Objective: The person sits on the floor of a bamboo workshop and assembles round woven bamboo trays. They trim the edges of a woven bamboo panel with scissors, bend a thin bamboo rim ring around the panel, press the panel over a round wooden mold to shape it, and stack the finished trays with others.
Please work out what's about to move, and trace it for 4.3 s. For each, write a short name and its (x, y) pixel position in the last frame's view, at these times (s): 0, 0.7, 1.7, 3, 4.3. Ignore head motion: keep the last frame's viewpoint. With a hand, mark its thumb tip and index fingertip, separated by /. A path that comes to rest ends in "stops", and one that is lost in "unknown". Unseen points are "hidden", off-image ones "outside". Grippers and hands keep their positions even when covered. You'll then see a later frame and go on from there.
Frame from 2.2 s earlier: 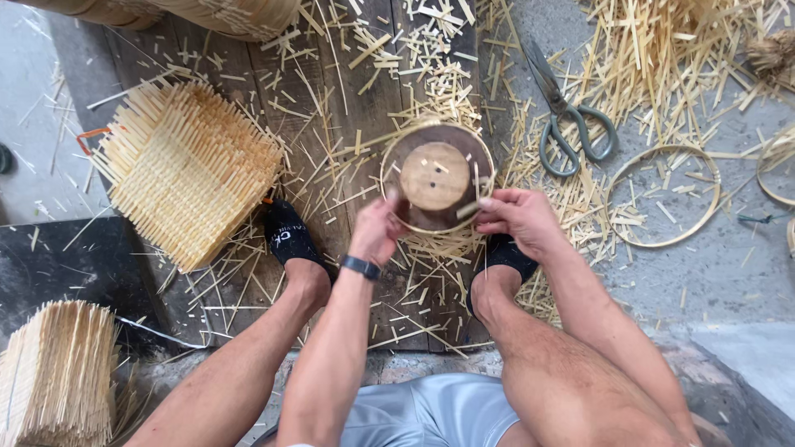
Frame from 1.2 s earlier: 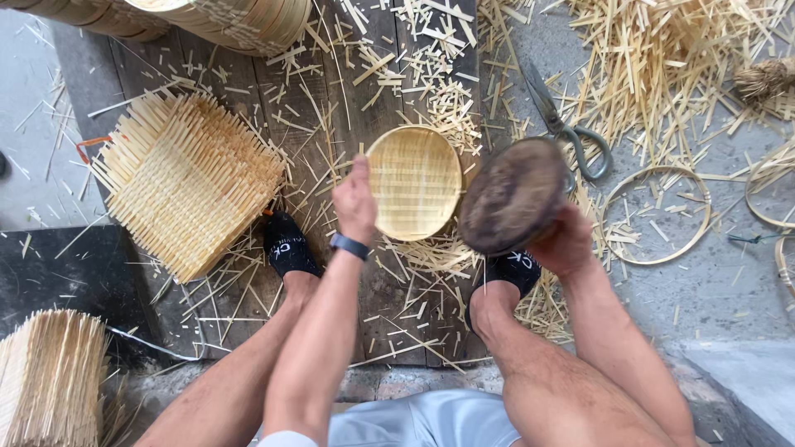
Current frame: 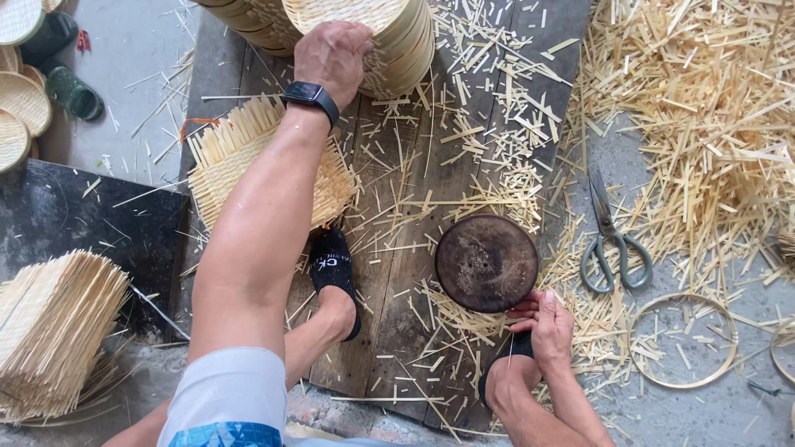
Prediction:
dark round wooden mold: (486, 263) (478, 247) hidden hidden hidden
square woven bamboo panel: (267, 174) (271, 175) (480, 259) (484, 247) (484, 247)
thin bamboo rim ring: (683, 340) (683, 340) (683, 340) (561, 304) (478, 250)
left hand: (356, 36)/(366, 43) (305, 238)/(267, 185) (430, 253)/(415, 232) (514, 216)/(533, 238) (428, 236)/(430, 226)
right hand: (548, 292)/(521, 293) (512, 279)/(505, 281) (518, 274)/(527, 264) (625, 445)/(613, 431) (530, 260)/(537, 252)

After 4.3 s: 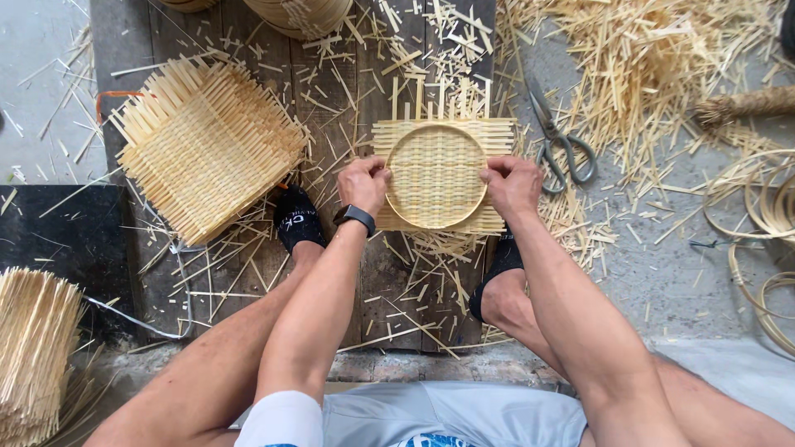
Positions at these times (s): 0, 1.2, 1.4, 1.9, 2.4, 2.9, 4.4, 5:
square woven bamboo panel: (439, 174) (439, 174) (439, 174) (461, 177) (441, 196) (442, 174) (443, 191) (440, 197)
thin bamboo rim ring: (436, 175) (441, 172) (439, 175) (454, 181) (441, 192) (444, 174) hidden hidden
large metal scissors: (551, 133) (551, 133) (551, 133) (551, 133) (551, 133) (551, 133) (503, 183) (500, 174)
left hand: (386, 170)/(385, 160) (391, 170)/(386, 167) (393, 171)/(387, 168) (442, 135)/(443, 129) (435, 137)/(434, 141) (449, 163)/(427, 128) (471, 202)/(438, 154) (453, 222)/(455, 167)
right hand: (485, 171)/(490, 162) (488, 171)/(494, 163) (481, 174)/(492, 159) (416, 227)/(414, 174) (457, 135)/(452, 139) (607, 149)/(606, 155) (526, 189)/(538, 184) (523, 181)/(539, 174)

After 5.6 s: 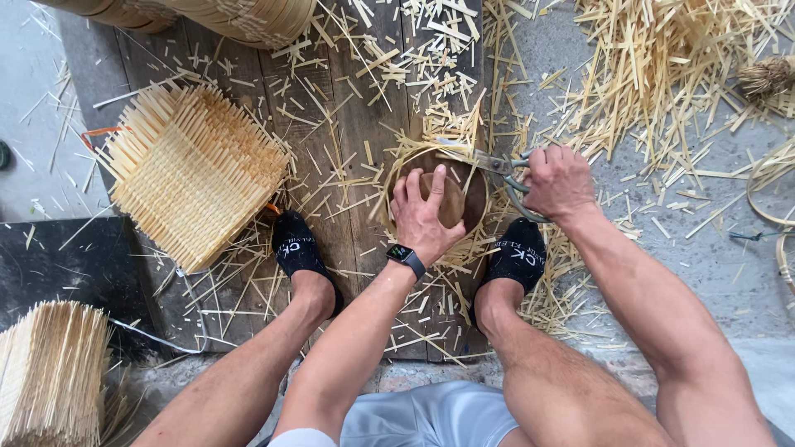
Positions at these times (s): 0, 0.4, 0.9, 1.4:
left hand: (458, 224)/(442, 163) (444, 234)/(456, 174) (455, 216)/(431, 155) (451, 220)/(441, 160)

